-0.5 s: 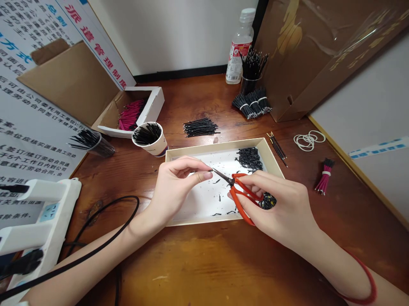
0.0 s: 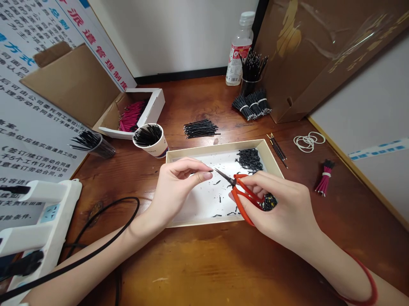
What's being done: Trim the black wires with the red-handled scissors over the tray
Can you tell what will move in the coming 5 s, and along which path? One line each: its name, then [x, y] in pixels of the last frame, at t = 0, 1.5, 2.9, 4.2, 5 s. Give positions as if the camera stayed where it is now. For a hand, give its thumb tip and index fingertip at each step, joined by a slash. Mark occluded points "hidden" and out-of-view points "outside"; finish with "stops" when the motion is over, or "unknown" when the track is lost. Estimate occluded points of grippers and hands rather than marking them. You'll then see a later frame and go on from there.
red-handled scissors: [239, 188] [238, 189] [239, 188] [238, 189] [248, 184]
short black wire: [201, 172] [201, 173] [202, 172] [201, 171] [210, 182]
left hand: [214, 174]/[212, 171] [214, 175]/[214, 172] [213, 174]/[214, 171] [214, 173]/[215, 172] [226, 186]/[223, 189]
right hand: [239, 189]/[239, 194] [237, 190]/[237, 193] [239, 189]/[238, 192] [238, 189]/[238, 193] [222, 182]/[238, 183]

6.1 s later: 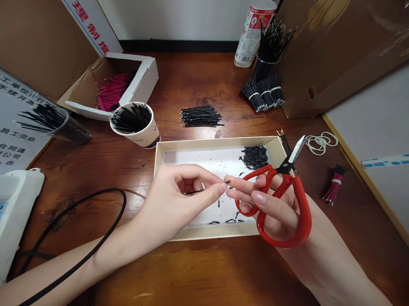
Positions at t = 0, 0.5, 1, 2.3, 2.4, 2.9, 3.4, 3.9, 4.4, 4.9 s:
red-handled scissors: [281, 183] [280, 182] [150, 112] [264, 184] [265, 183] [246, 177] [254, 189] [248, 195] stops
short black wire: [208, 188] [208, 188] [197, 171] [189, 182] [190, 182] [190, 179] hidden hidden hidden hidden
short black wire: hidden hidden hidden [214, 196] [215, 196] [209, 189] [204, 173] stops
short black wire: hidden hidden hidden [223, 199] [224, 199] [227, 196] [233, 199] stops
left hand: [226, 186]/[227, 194] [228, 184]/[226, 189] [205, 171]/[202, 173] [237, 192]/[220, 205] [237, 192]/[219, 205] [229, 185]/[222, 197] [219, 175]/[219, 172] [214, 173]/[222, 171] stops
right hand: [247, 192]/[252, 189] [245, 189]/[252, 189] [148, 127]/[151, 117] [224, 187]/[247, 182] [224, 188]/[248, 181] [220, 182]/[237, 178] [253, 194]/[250, 195] [250, 201]/[246, 198] [247, 197]/[243, 193] [246, 199]/[242, 196]

